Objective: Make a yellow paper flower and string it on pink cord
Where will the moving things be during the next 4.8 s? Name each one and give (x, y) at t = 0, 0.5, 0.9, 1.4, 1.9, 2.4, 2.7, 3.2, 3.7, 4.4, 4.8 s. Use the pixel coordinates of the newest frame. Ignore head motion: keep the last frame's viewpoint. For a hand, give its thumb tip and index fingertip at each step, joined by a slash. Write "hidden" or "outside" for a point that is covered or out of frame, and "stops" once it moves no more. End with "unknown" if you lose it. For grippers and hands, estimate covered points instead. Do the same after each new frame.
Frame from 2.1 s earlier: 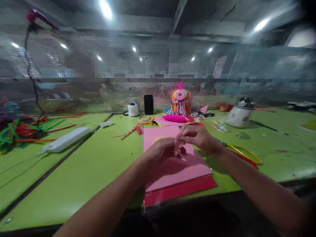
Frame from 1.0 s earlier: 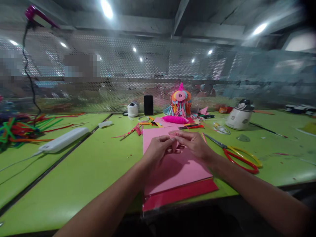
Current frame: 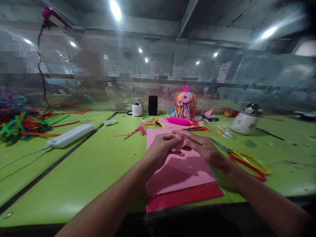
left hand: (185, 138)/(186, 143) (184, 141)/(183, 146) (183, 140)/(187, 141) (186, 140)/(178, 141) (185, 143)/(181, 148) (184, 143)/(179, 152) (186, 145)/(182, 151) (179, 143)/(176, 147) (183, 142)/(184, 146) (181, 138)/(178, 147) (181, 141)/(182, 140)
right hand: (188, 141)/(177, 132) (183, 157)/(175, 134) (185, 157)/(175, 136) (184, 139)/(184, 145) (181, 139)/(183, 145) (181, 138)/(182, 144) (182, 136)/(185, 143) (185, 146)/(181, 143) (187, 143)/(183, 141) (183, 142)/(177, 131) (186, 138)/(183, 131)

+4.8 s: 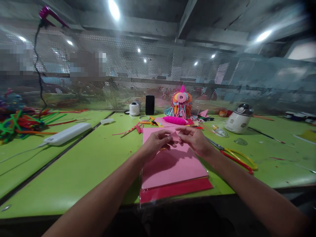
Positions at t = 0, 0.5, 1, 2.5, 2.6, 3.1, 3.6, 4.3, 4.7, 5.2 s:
left hand: (174, 138)/(175, 138) (176, 139)/(171, 135) (175, 139)/(173, 142) (171, 131)/(169, 134) (171, 131)/(167, 134) (170, 133)/(164, 134) (174, 134)/(169, 134) (174, 134)/(170, 129) (172, 134)/(171, 139) (174, 134)/(173, 141)
right hand: (179, 136)/(176, 129) (177, 137)/(175, 128) (183, 128)/(178, 134) (178, 132)/(176, 136) (175, 137)/(175, 133) (175, 141)/(168, 138) (175, 138)/(175, 139) (175, 137)/(176, 137) (176, 137)/(177, 136) (176, 134)/(180, 145)

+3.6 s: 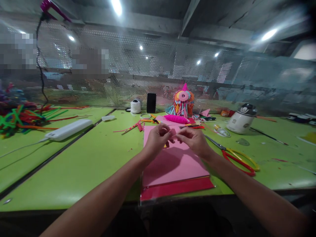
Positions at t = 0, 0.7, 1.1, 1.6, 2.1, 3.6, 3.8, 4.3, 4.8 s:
left hand: (176, 132)/(171, 132) (176, 133)/(172, 127) (174, 132)/(173, 138) (176, 132)/(174, 139) (179, 135)/(176, 142) (179, 139)/(177, 141) (177, 136)/(174, 139) (176, 135)/(173, 139) (177, 133)/(177, 139)
right hand: (176, 136)/(177, 138) (177, 135)/(178, 135) (178, 135)/(179, 134) (178, 133)/(182, 143) (179, 132)/(179, 139) (182, 140)/(178, 139) (183, 140)/(179, 139) (177, 138)/(177, 139) (175, 140)/(174, 143)

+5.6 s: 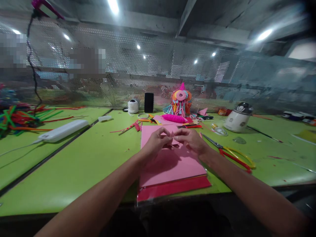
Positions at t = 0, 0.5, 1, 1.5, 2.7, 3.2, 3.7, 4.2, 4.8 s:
left hand: (176, 137)/(170, 136) (174, 140)/(172, 137) (174, 140)/(173, 138) (175, 138)/(173, 137) (178, 141)/(177, 142) (178, 139)/(176, 139) (179, 139)/(176, 139) (180, 143)/(176, 142) (179, 143)/(173, 139)
right hand: (175, 139)/(174, 136) (178, 140)/(178, 138) (178, 141)/(175, 142) (176, 140)/(176, 138) (178, 139)/(177, 142) (178, 138)/(176, 137) (178, 138)/(179, 137) (174, 137)/(176, 141) (173, 139)/(175, 144)

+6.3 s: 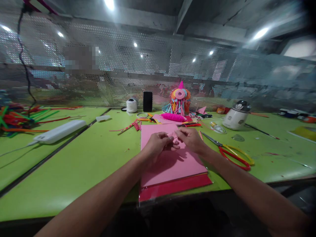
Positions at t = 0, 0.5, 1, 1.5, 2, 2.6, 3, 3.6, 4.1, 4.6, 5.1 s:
small folded pink paper piece: (175, 138) (174, 136) (173, 131) (172, 131) (172, 134) (172, 137) (169, 136) (172, 133) stops
left hand: (175, 138)/(172, 139) (175, 141)/(174, 141) (176, 135)/(175, 137) (175, 134)/(172, 137) (175, 135)/(172, 138) (172, 137)/(171, 140) (171, 135)/(170, 137) (171, 132)/(172, 133) (174, 135)/(173, 135) stops
right hand: (176, 131)/(180, 140) (178, 137)/(174, 134) (176, 133)/(175, 126) (175, 134)/(173, 135) (173, 136)/(174, 140) (174, 137)/(172, 138) (173, 140)/(167, 137) (175, 132)/(173, 136) stops

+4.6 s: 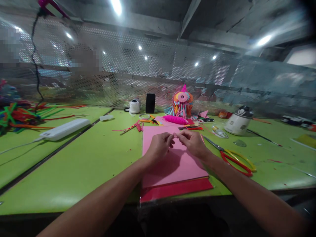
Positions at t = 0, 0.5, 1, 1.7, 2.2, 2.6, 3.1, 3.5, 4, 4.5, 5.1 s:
small folded pink paper piece: (175, 136) (176, 136) (176, 134) (176, 141) (185, 127) (183, 132) (184, 135) (182, 137) stops
folded yellow dotted paper flower piece: hidden hidden hidden (163, 140) (169, 129) (168, 130) (168, 136) (167, 139) stops
left hand: (175, 136)/(176, 142) (177, 136)/(176, 143) (175, 137)/(176, 141) (163, 146)/(158, 136) (172, 129)/(173, 128) (176, 133)/(169, 131) (179, 138)/(177, 135) (181, 142)/(186, 142) (180, 144)/(181, 137) (178, 141)/(181, 138) (177, 140)/(180, 138)
right hand: (177, 134)/(178, 140) (178, 134)/(177, 139) (178, 135)/(177, 139) (176, 137)/(178, 141) (189, 126)/(186, 128) (192, 134)/(188, 130) (191, 136)/(187, 133) (189, 139)/(184, 136) (192, 135)/(185, 135) (191, 139)/(183, 134) (191, 138)/(184, 135)

